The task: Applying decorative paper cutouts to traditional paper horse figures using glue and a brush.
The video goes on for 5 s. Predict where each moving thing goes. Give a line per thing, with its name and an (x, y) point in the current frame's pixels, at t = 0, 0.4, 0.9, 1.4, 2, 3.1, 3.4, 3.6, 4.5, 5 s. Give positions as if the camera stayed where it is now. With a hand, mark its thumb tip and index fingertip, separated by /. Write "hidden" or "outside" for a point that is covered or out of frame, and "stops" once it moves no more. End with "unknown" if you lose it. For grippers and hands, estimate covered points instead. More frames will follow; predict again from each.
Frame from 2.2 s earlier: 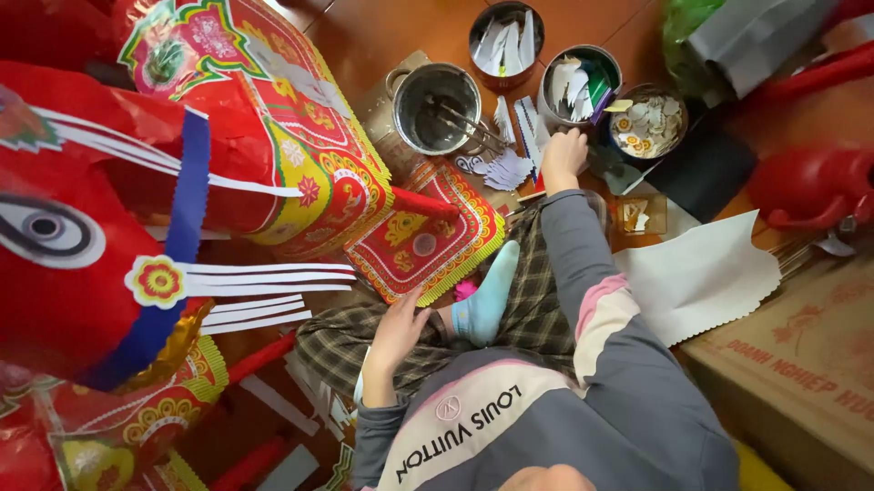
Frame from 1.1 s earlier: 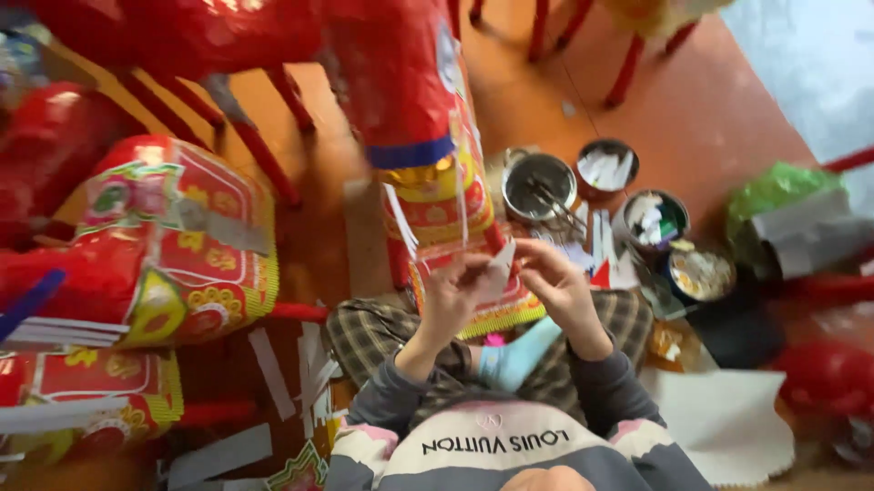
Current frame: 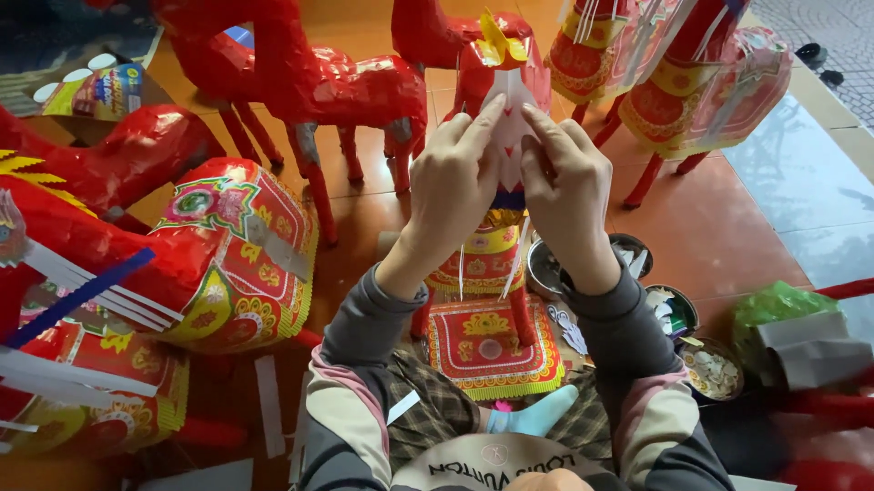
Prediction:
white feathered paper cutout: (509, 130) (507, 129) (507, 128) (500, 132) (501, 145) stops
slim black-handled tool: hidden hidden hidden hidden hidden hidden hidden hidden (515, 308) (651, 27)
left hand: (496, 141)/(503, 105) (481, 136)/(494, 93) (470, 200)/(495, 178) (472, 209)/(492, 180) (467, 215)/(492, 184) (434, 233)/(432, 213) (430, 292)/(433, 279) (439, 306)/(443, 295) (472, 309)/(477, 314) (470, 248)/(424, 179)
right hand: (530, 140)/(526, 104) (525, 140)/(527, 107) (548, 191)/(526, 178) (503, 190)/(468, 137) (570, 251)/(527, 182) (631, 224)/(623, 218) (583, 344)/(586, 347) (575, 357)/(576, 358) (576, 306)/(513, 301) (627, 26)/(619, 36)

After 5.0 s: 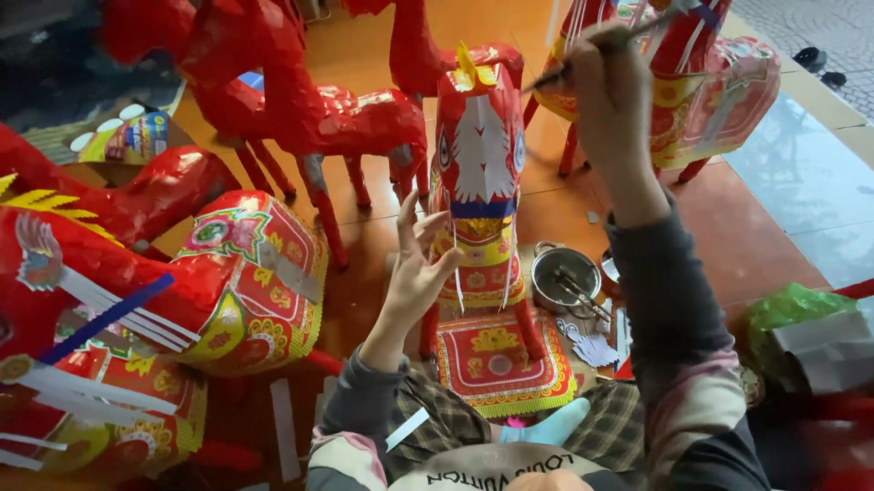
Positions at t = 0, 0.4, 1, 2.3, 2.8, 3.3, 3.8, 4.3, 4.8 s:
slim black-handled tool: (601, 45) (563, 25) (531, 35) (429, 41) (428, 48) (427, 54) (435, 56) (440, 62) (624, 278)
left hand: (460, 254)/(416, 194) (473, 221)/(440, 167) (474, 217)/(440, 168) (468, 223)/(439, 177) (469, 222)/(439, 175) (470, 226)/(441, 177) (468, 225)/(437, 174) (477, 217)/(429, 161) (422, 285)/(405, 269)
right hand: (579, 46)/(574, 55) (546, 29)/(547, 48) (503, 51)/(524, 72) (424, 58)/(450, 64) unknown

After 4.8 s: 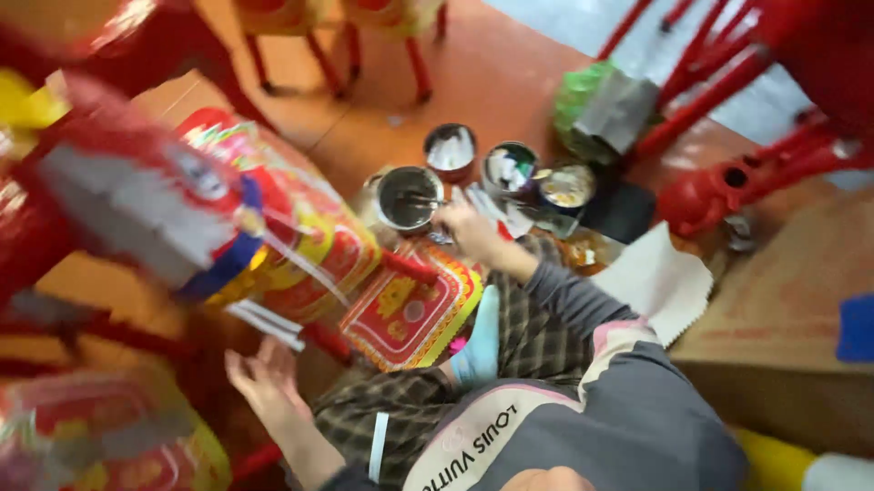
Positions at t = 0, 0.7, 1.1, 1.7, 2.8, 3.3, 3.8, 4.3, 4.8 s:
slim black-handled tool: (437, 203) (474, 263) (481, 258) stops
red paper triangle: (504, 229) (504, 229) (504, 229) (502, 235) (436, 309) (430, 317) (425, 316) (430, 293) (408, 286)
left hand: (263, 355)/(234, 349) (402, 329)/(400, 319) (418, 312)/(416, 303) (445, 289)/(451, 289) (415, 293)/(413, 290) (416, 294)/(415, 292) (413, 296)/(413, 294) (409, 310)/(407, 309) (404, 291)/(402, 286)
right hand: (449, 232)/(432, 227) (475, 262)/(473, 258) (503, 210)/(504, 213) (499, 225)/(501, 220) (414, 287)/(412, 278) (413, 285)/(411, 280) (428, 256)/(425, 250) (427, 252)/(429, 251) (426, 269)/(428, 261)

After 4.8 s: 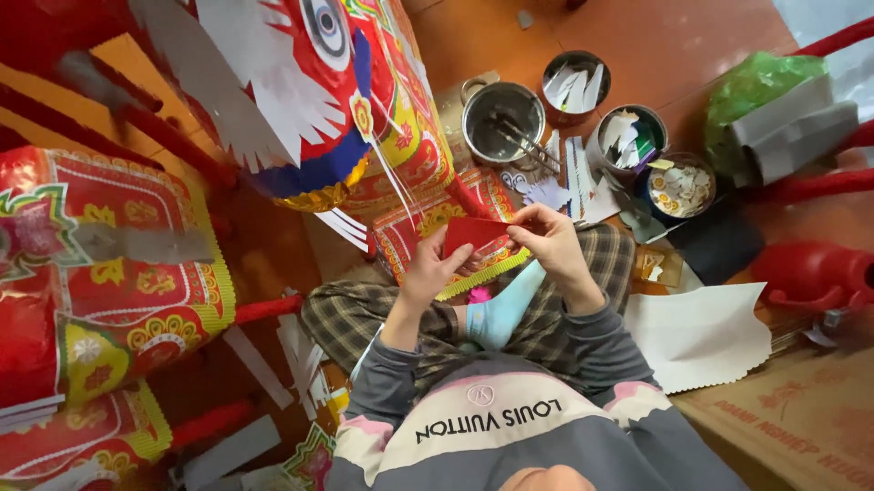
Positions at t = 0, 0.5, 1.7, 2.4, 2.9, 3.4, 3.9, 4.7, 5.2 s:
red paper triangle: (475, 236) (457, 277) (479, 254) (470, 275) (477, 273) (451, 286) (427, 271) (436, 259) (429, 262)
left hand: (472, 244)/(471, 237) (446, 287)/(456, 276) (482, 255)/(481, 266) (472, 263)/(474, 257) (465, 286)/(463, 281) (445, 285)/(443, 263) (423, 274)/(412, 254) (433, 259)/(421, 241) (423, 272)/(414, 250)
right hand: (505, 229)/(511, 222) (495, 254)/(490, 255) (488, 229)/(480, 231) (474, 243)/(478, 246) (493, 228)/(499, 233) (461, 265)/(454, 252) (447, 293)/(443, 287) (456, 280)/(447, 252) (447, 282)/(453, 276)

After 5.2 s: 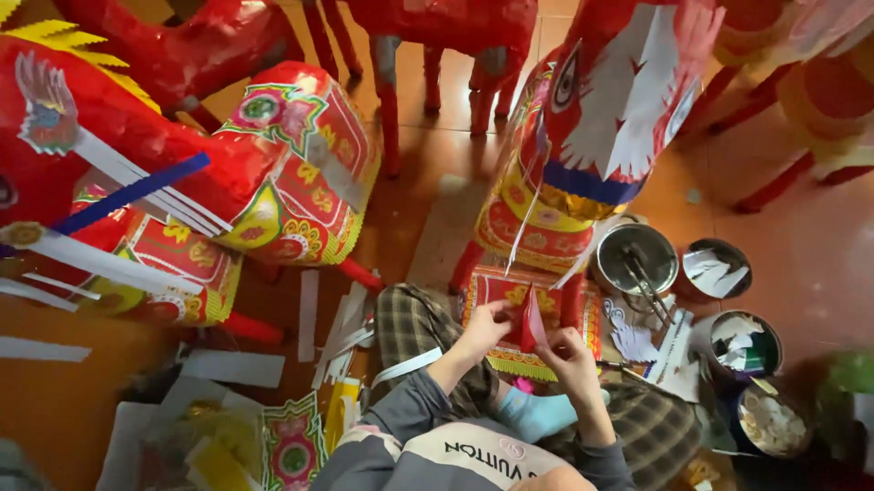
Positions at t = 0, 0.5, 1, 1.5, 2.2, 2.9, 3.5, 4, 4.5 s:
red paper triangle: (530, 322) (543, 328) (566, 329) (559, 337) (560, 331) (574, 319) (597, 333) (585, 361) (564, 357)
left hand: (517, 327)/(521, 305) (527, 331)/(547, 329) (558, 332)/(562, 326) (550, 334)/(554, 327) (564, 334)/(566, 322) (560, 329)/(566, 315) (562, 344)/(563, 343) (556, 365)/(550, 363) (544, 361)/(538, 362)
right hand: (538, 347)/(546, 346) (573, 359)/(592, 328) (569, 339)/(569, 331) (585, 340)/(585, 336) (568, 347)/(567, 343) (564, 342)/(559, 338) (581, 346)/(595, 337) (607, 342)/(607, 340) (642, 351)/(641, 347)

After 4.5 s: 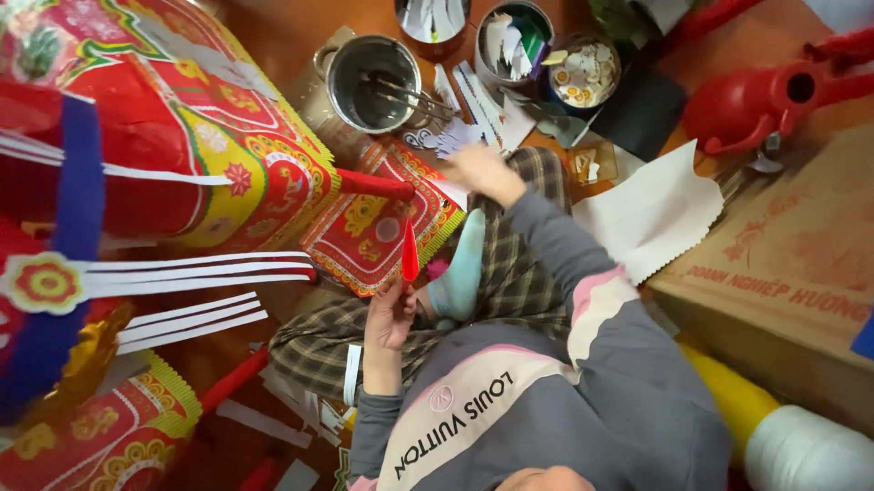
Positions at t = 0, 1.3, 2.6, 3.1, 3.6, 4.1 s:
red paper triangle: (410, 254) (371, 255) (396, 257) (408, 249) (371, 281) (374, 272)
small cream stapler: hidden (397, 261) (435, 183) (428, 237) (413, 255) (422, 290)
left hand: (401, 277)/(400, 282) (366, 277)/(363, 274) (405, 284)/(386, 258) (419, 273)/(424, 264) (380, 294)/(370, 293) (370, 295)/(364, 293)
right hand: (448, 173)/(446, 166) (398, 271)/(390, 250) (442, 191)/(443, 180) (425, 263)/(418, 239) (394, 267)/(392, 262) (385, 267)/(388, 262)

